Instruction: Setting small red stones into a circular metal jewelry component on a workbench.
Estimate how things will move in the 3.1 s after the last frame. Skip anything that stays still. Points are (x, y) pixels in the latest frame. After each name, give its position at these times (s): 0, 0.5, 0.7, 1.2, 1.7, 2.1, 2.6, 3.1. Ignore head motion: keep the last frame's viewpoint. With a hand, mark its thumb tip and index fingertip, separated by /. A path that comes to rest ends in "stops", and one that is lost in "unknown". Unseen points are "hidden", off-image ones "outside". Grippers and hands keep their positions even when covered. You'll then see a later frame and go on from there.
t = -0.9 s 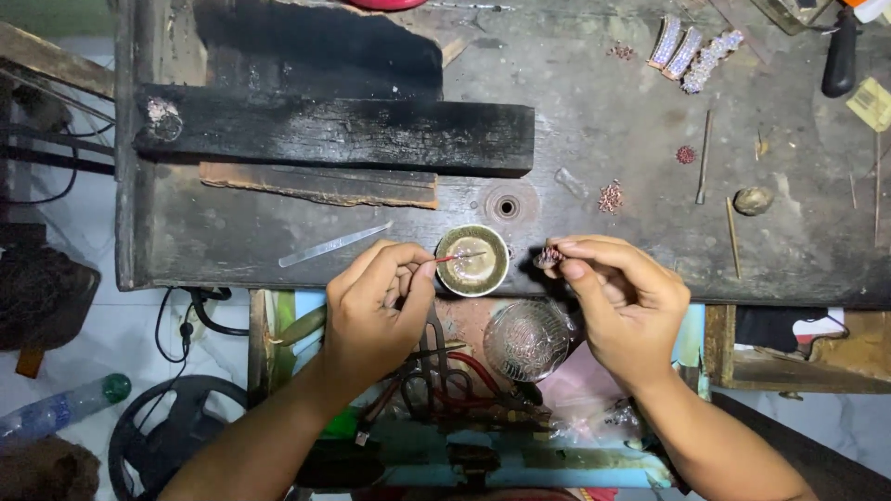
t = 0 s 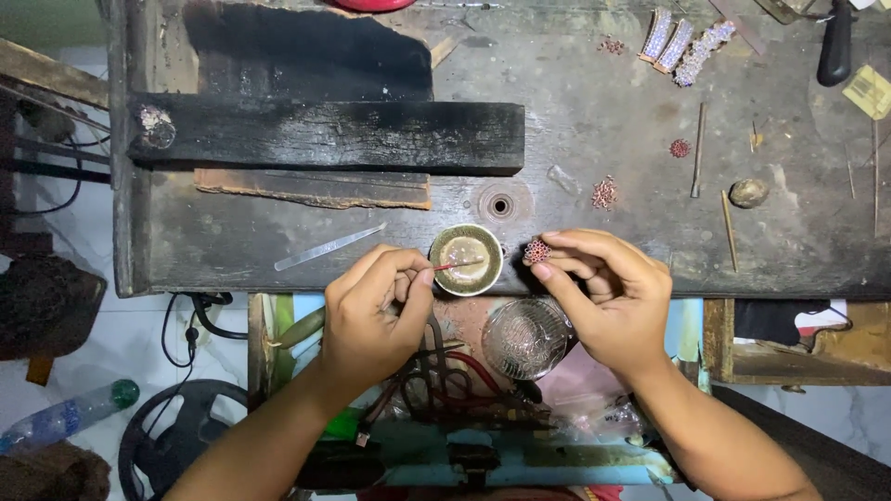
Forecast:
thin red-handled brush: (454, 266) (454, 266) (455, 268) (446, 291) (466, 304) (466, 301) (470, 304) (472, 306)
round red-stoned jewelry piece: (536, 252) (531, 255) (530, 258) (529, 270) (521, 286) (519, 291) (517, 298) (517, 299)
left hand: (424, 267)/(430, 273) (423, 269)/(429, 277) (422, 270)/(428, 278) (417, 295)/(421, 292) (430, 316)/(432, 307) (425, 312)/(427, 306) (434, 314)/(435, 309) (437, 314)/(441, 307)
right hand: (539, 267)/(550, 240) (532, 268)/(546, 243) (529, 270)/(541, 247) (527, 283)/(539, 265) (529, 293)/(531, 281) (535, 296)/(526, 284) (533, 299)/(520, 289) (532, 302)/(518, 289)

